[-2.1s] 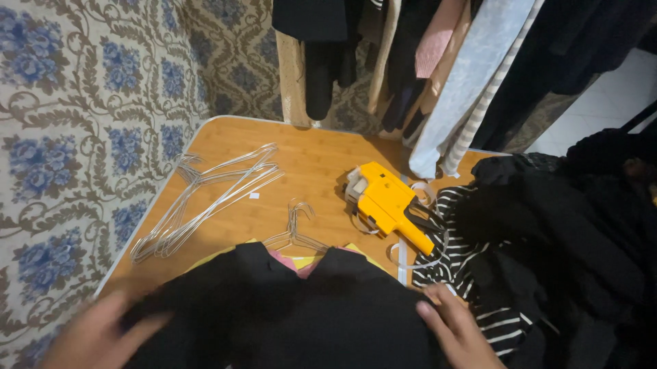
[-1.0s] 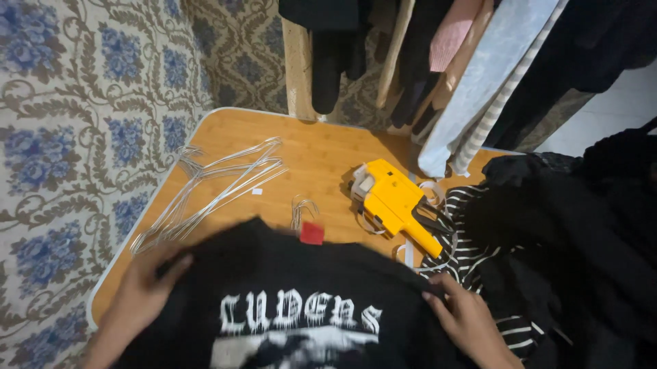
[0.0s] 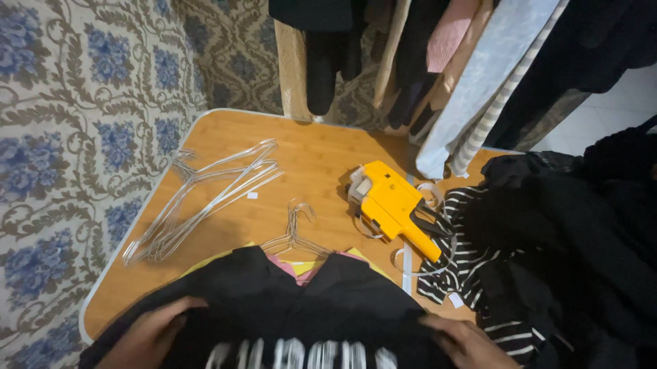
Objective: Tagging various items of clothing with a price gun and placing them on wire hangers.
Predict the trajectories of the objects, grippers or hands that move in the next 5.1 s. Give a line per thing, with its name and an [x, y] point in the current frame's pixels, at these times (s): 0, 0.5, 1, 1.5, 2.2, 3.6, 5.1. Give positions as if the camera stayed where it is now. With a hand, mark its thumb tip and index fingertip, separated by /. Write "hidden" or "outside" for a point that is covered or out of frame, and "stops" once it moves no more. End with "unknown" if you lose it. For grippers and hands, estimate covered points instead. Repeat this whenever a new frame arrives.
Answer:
black T-shirt with white gothic print: [300, 346] [308, 337] [313, 327] [312, 324] [330, 305] stops
yellow price gun: [392, 202] [392, 202] [392, 202] [392, 202] [392, 203] [392, 231] [393, 229]
left hand: [186, 331]/[202, 312] [198, 294]/[209, 287] [197, 275]/[206, 265] [199, 276]/[205, 278] [307, 240]/[302, 231] [339, 226]/[336, 217] [339, 230]/[332, 221]
right hand: [440, 348]/[421, 327] [445, 322]/[417, 298] [448, 303]/[441, 297] [439, 309]/[445, 315] [406, 248]/[425, 211] [439, 264]/[425, 242] [439, 260]/[426, 238]

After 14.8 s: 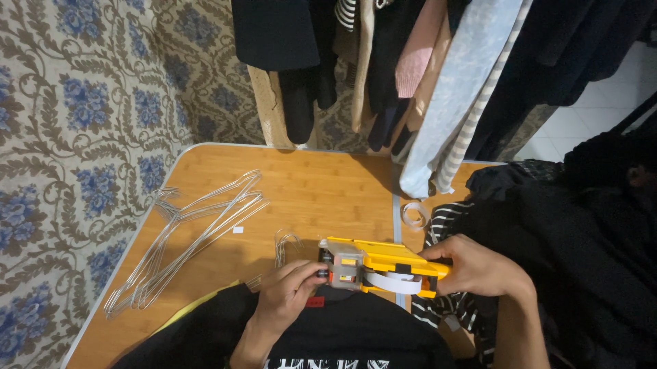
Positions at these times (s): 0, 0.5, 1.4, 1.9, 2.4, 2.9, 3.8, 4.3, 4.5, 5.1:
yellow price gun: [379, 268] [379, 267] [379, 268] [380, 267] [376, 264] [378, 256] [371, 251] [380, 247] [395, 223] [391, 223]
left hand: [324, 279]/[322, 265] [316, 276]/[322, 265] [318, 284]/[324, 270] [325, 282]/[331, 268] [323, 277]/[320, 263] [326, 278]/[322, 264] [305, 247]/[315, 240] [313, 251]/[314, 234] [310, 249]/[307, 231] [317, 255]/[314, 235]
right hand: [442, 290]/[416, 270] [442, 290]/[414, 269] [443, 290]/[413, 268] [443, 289]/[416, 265] [433, 287]/[417, 271] [426, 267]/[423, 249] [401, 271]/[403, 238] [417, 257]/[411, 229] [432, 245]/[427, 215] [430, 232]/[426, 218]

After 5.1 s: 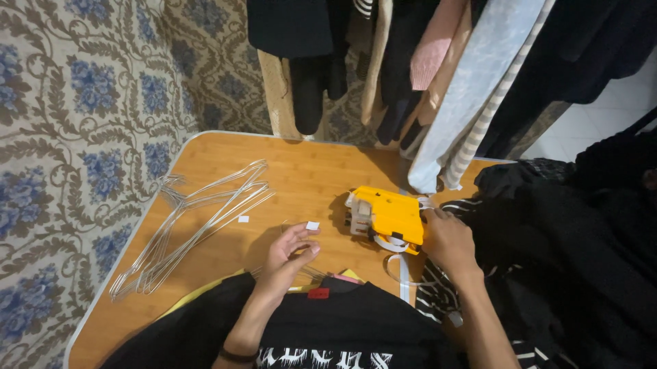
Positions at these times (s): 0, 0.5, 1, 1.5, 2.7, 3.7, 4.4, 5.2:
black T-shirt with white gothic print: [322, 336] [322, 336] [322, 336] [322, 336] [310, 340] [306, 327] [309, 328] [309, 334]
small white price sticker: [312, 225] [317, 227] [328, 231] [338, 241] [320, 272] [327, 284] [325, 281] [324, 278]
left hand: [316, 248]/[313, 228] [317, 257]/[315, 226] [322, 266]/[326, 233] [330, 276]/[336, 240] [306, 307]/[302, 300] [318, 264]/[322, 265] [322, 271]/[325, 268] [309, 286]/[305, 262]
right hand: [431, 229]/[427, 215] [423, 239]/[423, 222] [414, 238]/[409, 215] [345, 245]/[345, 242] [332, 309]/[332, 275] [334, 290]/[338, 286] [332, 277]/[340, 277] [337, 280]/[349, 267]

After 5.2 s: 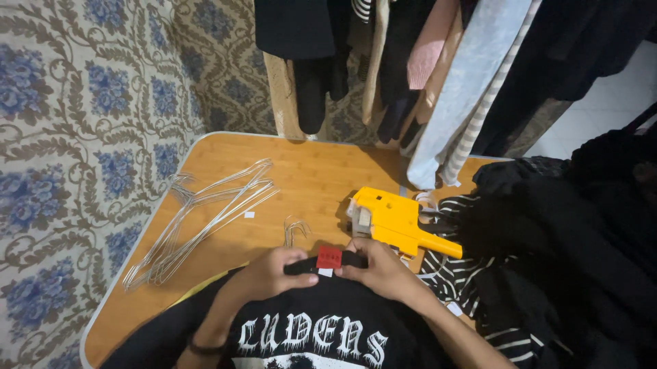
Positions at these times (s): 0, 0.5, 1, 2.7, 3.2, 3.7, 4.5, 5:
black T-shirt with white gothic print: [312, 326] [312, 334] [288, 348] [296, 335] [293, 331] [297, 330] [302, 334] [292, 334]
small white price sticker: [325, 272] [331, 304] [277, 320] hidden hidden hidden hidden hidden
left hand: [311, 279]/[307, 257] [251, 324]/[249, 295] [178, 340]/[180, 311] unknown
right hand: [338, 272]/[350, 260] [372, 297]/[380, 287] [358, 318]/[362, 315] [447, 332]/[453, 313] unknown

